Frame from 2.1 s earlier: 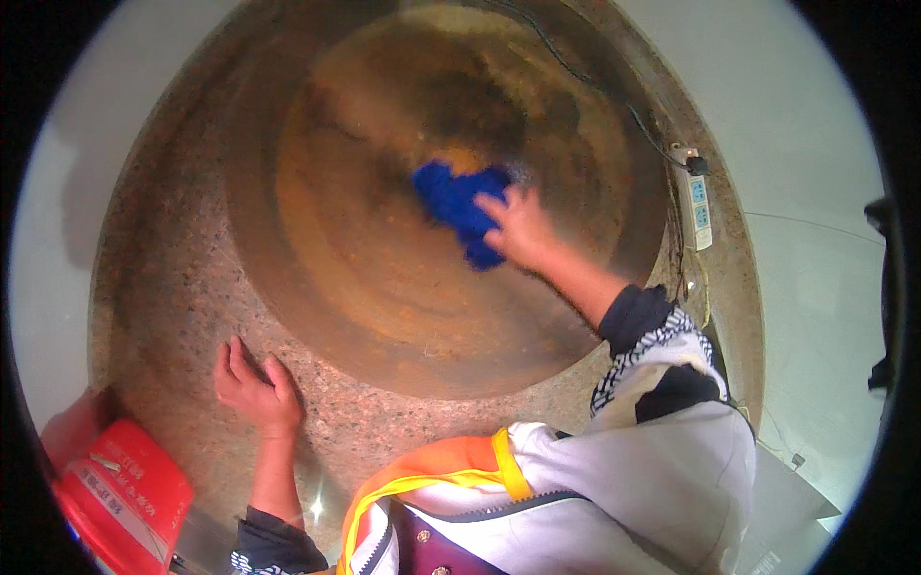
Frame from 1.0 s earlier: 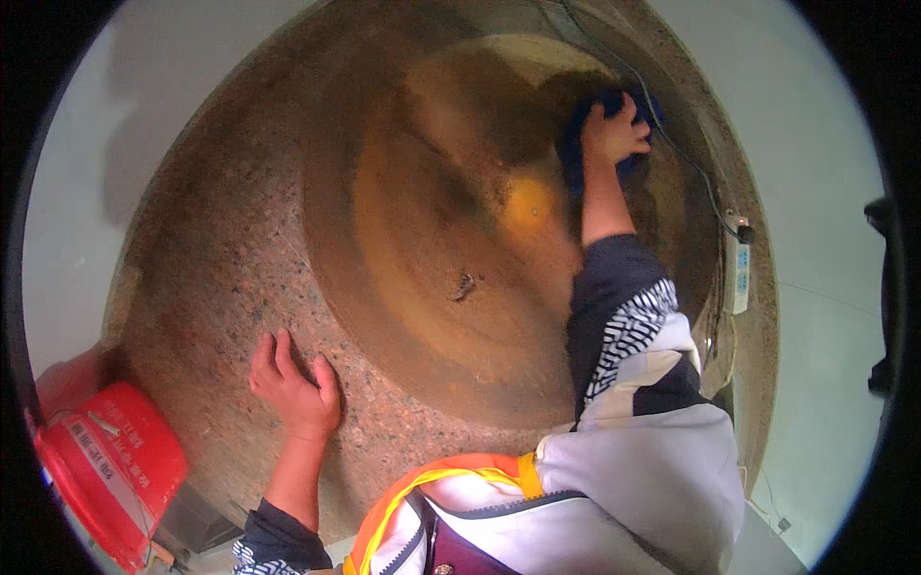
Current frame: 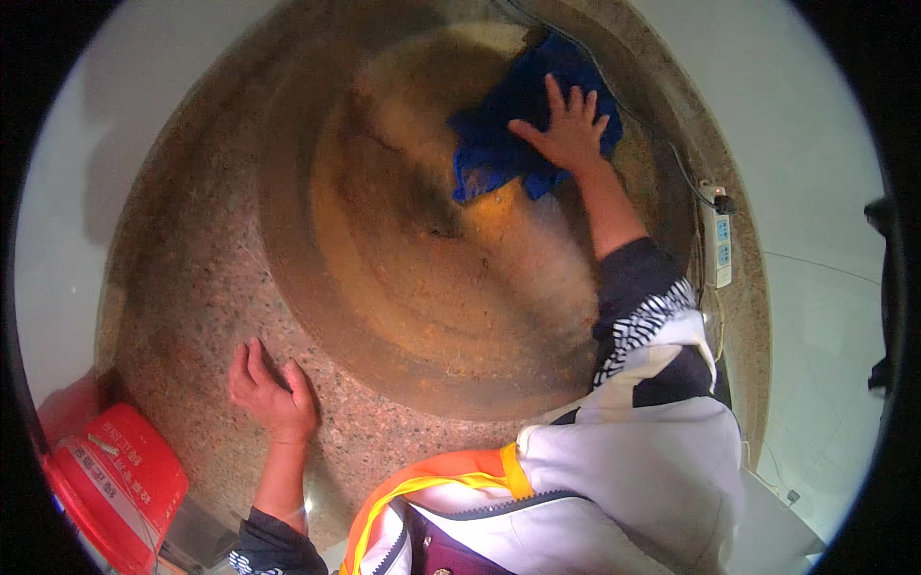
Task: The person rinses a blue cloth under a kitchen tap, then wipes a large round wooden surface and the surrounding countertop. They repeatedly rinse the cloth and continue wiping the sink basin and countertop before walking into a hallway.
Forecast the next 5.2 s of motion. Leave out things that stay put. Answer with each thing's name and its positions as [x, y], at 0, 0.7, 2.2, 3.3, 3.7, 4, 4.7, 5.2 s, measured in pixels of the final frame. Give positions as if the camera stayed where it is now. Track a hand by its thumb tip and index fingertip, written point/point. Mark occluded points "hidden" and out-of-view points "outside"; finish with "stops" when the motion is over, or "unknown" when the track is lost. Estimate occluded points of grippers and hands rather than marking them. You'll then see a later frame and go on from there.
blue cloth: [530, 122] [460, 194] [480, 246] [487, 357] [593, 214] [556, 236] [320, 500] [170, 573]
left hand: [290, 365]/[252, 342] [294, 357]/[257, 334] [300, 345]/[265, 323] [315, 374]/[302, 360] [327, 473]/[320, 462] [351, 465]/[342, 456] [333, 500]/[325, 494] [218, 573]/[215, 570]
right hand: [515, 126]/[547, 77] [459, 186]/[466, 160] [477, 275]/[488, 249] [502, 341]/[473, 322] [589, 207]/[583, 176] [539, 239]/[535, 207] [303, 487]/[287, 491] [156, 569]/[153, 564]

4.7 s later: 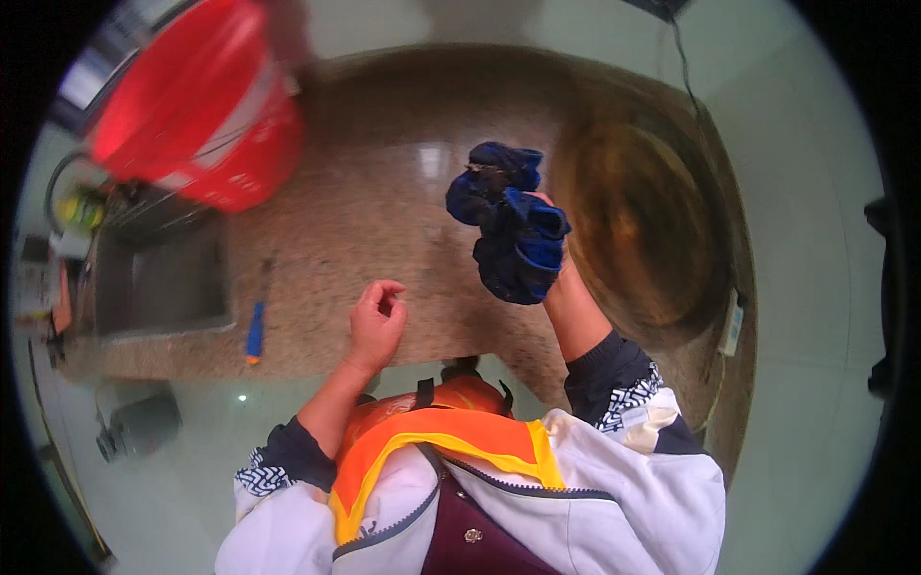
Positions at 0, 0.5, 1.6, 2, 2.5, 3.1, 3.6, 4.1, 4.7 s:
blue cloth: [508, 223] [101, 238] [123, 212] [129, 208] [144, 205] [161, 212] [145, 202] [143, 214] [149, 214]
round metal drain cover: hidden [165, 131] [165, 131] [165, 131] [241, 112] [236, 113] [252, 114] stops
left hand: [397, 304]/[397, 294] [132, 309]/[132, 303] [114, 203]/[129, 188] [121, 198]/[133, 189] [134, 200]/[146, 192] [147, 208]/[158, 199] [136, 209]/[149, 200] stops
right hand: [523, 197]/[499, 195] [96, 218]/[96, 216] [145, 163]/[148, 151] [146, 157]/[145, 142] [213, 123]/[222, 111] [191, 116]/[193, 100] [137, 213]/[145, 202] [133, 207]/[142, 197] [156, 202]/[155, 204]

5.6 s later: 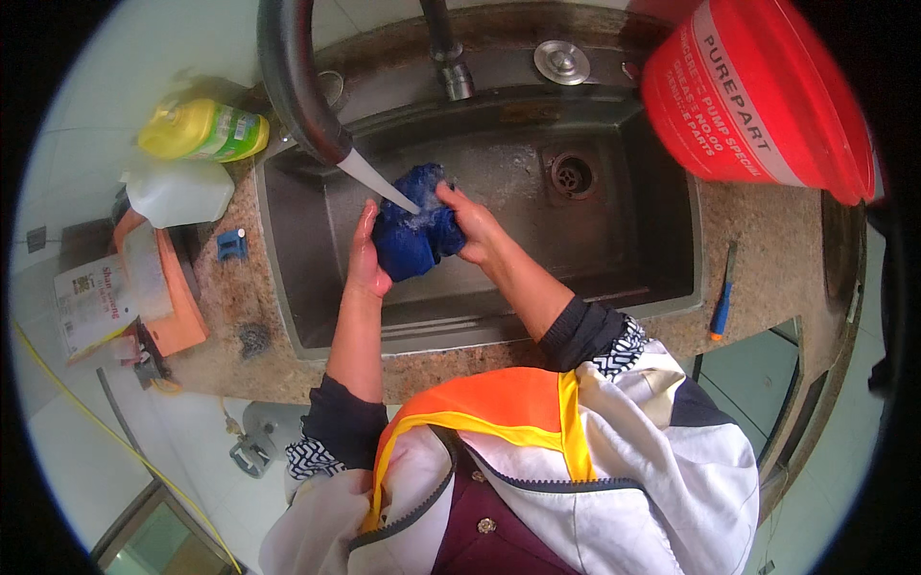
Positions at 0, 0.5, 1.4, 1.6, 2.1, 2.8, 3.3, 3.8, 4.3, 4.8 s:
blue cloth: [416, 223] [437, 237] [403, 231] [414, 215] [417, 221] [412, 229] [435, 244] [396, 202] [395, 211] [424, 223]
left hand: [369, 204]/[399, 197] [434, 205]/[427, 207] [382, 217]/[388, 196] [361, 197]/[373, 188] [392, 168]/[388, 184] [391, 209]/[414, 213] [429, 198]/[417, 197] [364, 179]/[377, 166] [377, 202]/[378, 187] [409, 176]/[398, 199]
right hand: [442, 178]/[418, 187] [424, 199]/[409, 213] [430, 182]/[409, 192] [451, 178]/[424, 187] [424, 204]/[414, 206] [417, 192]/[404, 196] [419, 203]/[404, 205] [442, 206]/[438, 224] [446, 186]/[427, 201] [423, 201]/[411, 209]

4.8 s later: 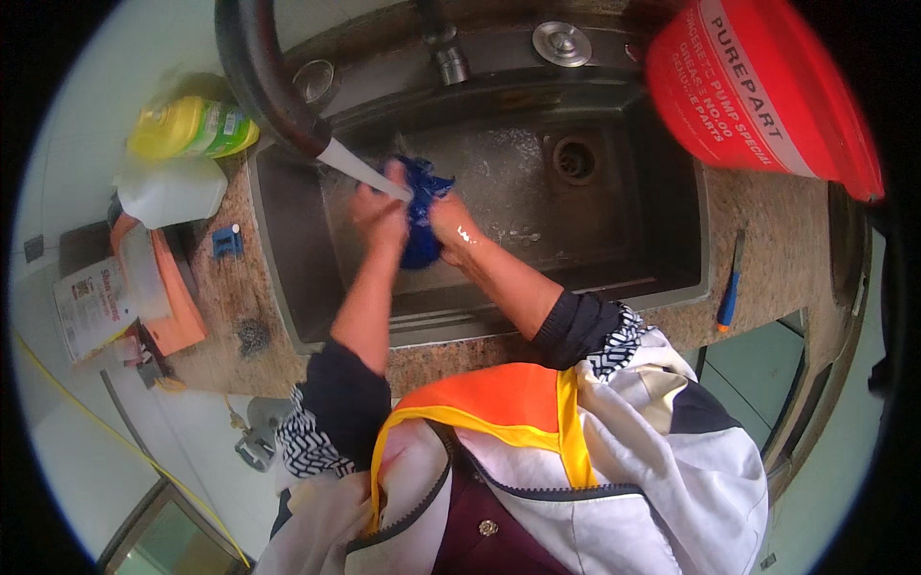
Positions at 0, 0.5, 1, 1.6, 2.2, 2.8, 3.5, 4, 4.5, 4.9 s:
blue cloth: [419, 213] [406, 205] [401, 222] [398, 212] [397, 202] [406, 207] [421, 188] [400, 197] [425, 213] [415, 219]
left hand: [401, 165]/[392, 188] [388, 166]/[377, 162] [353, 205]/[373, 191] [355, 186]/[404, 154] [413, 170]/[396, 164] [358, 170]/[383, 150] [379, 145]/[418, 145] [365, 163]/[399, 156] [392, 157]/[402, 152] [368, 180]/[423, 157]
right hand: [417, 190]/[405, 198] [407, 185]/[396, 178] [436, 150]/[385, 181] [418, 188]/[382, 212] [391, 227]/[416, 203] [440, 175]/[401, 188] [433, 192]/[445, 181] [449, 116]/[463, 118] [430, 195]/[407, 209] [440, 201]/[387, 215]

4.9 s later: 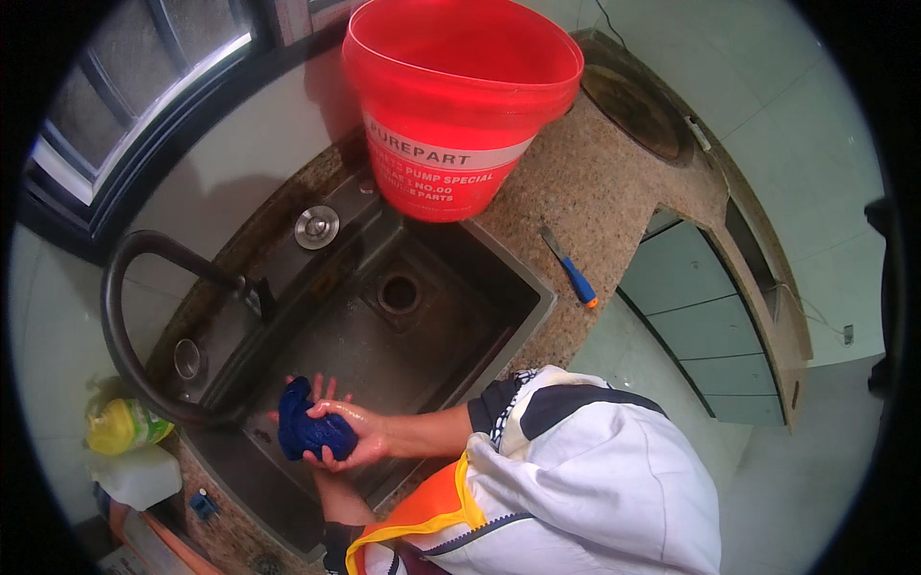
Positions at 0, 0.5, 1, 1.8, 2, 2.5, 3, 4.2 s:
blue cloth: [312, 425] [312, 432] [322, 401] [311, 409] [339, 380] [591, 165] [695, 138] [596, 146]
scraper with blue and orange handle: [573, 270] [573, 270] [573, 270] [573, 270] [570, 252] [650, 193] [722, 216] [719, 176]
left hand: [269, 418]/[291, 381] [287, 412]/[282, 395] [323, 383]/[313, 381] [263, 383]/[292, 381] [284, 339]/[302, 360] [595, 124]/[562, 114] [699, 123]/[688, 110] [608, 151]/[596, 127]
right hand: [312, 407]/[293, 434] [313, 451]/[314, 455] [325, 441]/[330, 424] [537, 276]/[531, 263] [547, 258]/[540, 244] [641, 209]/[637, 201] [724, 212]/[719, 210] [721, 169]/[715, 167]

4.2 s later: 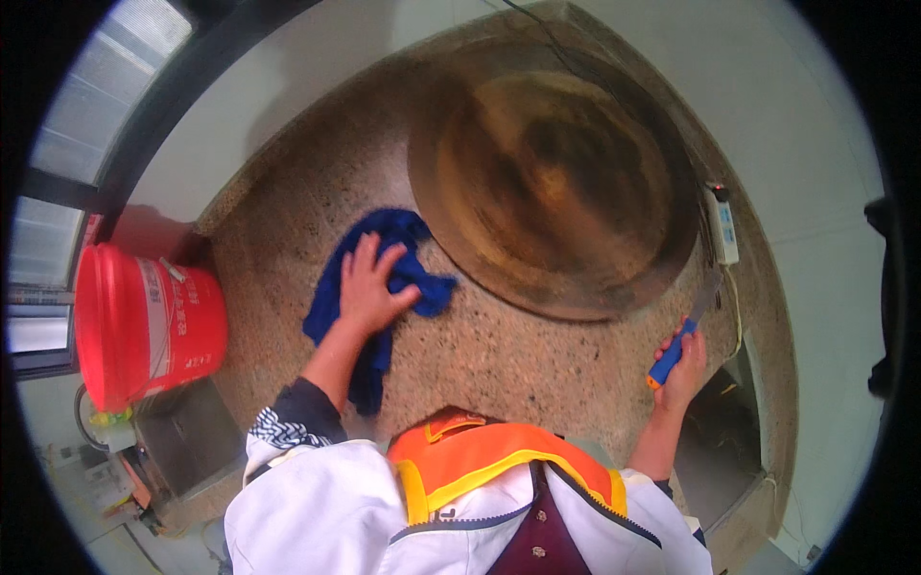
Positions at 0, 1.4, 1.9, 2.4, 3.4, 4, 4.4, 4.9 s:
blue cloth: [374, 295] [320, 254] [322, 247] [316, 245] [319, 246] [319, 246] [328, 228] [389, 163]
scraper with blue and orange handle: [679, 342] [419, 155] [409, 130] [445, 86] [416, 151] [417, 168] [424, 176] [504, 184]
left hand: [412, 290]/[400, 249] [318, 223]/[301, 203] [320, 215]/[303, 198] [321, 216]/[305, 198] [321, 214]/[306, 195] [323, 214]/[307, 195] [343, 185]/[330, 156] [412, 113]/[413, 95]
right hand: [688, 333]/[685, 318] [425, 165]/[425, 135] [402, 118]/[419, 103] [445, 96]/[453, 101] [422, 170]/[420, 153] [409, 163]/[409, 151] [420, 174]/[419, 161] [496, 177]/[500, 155]

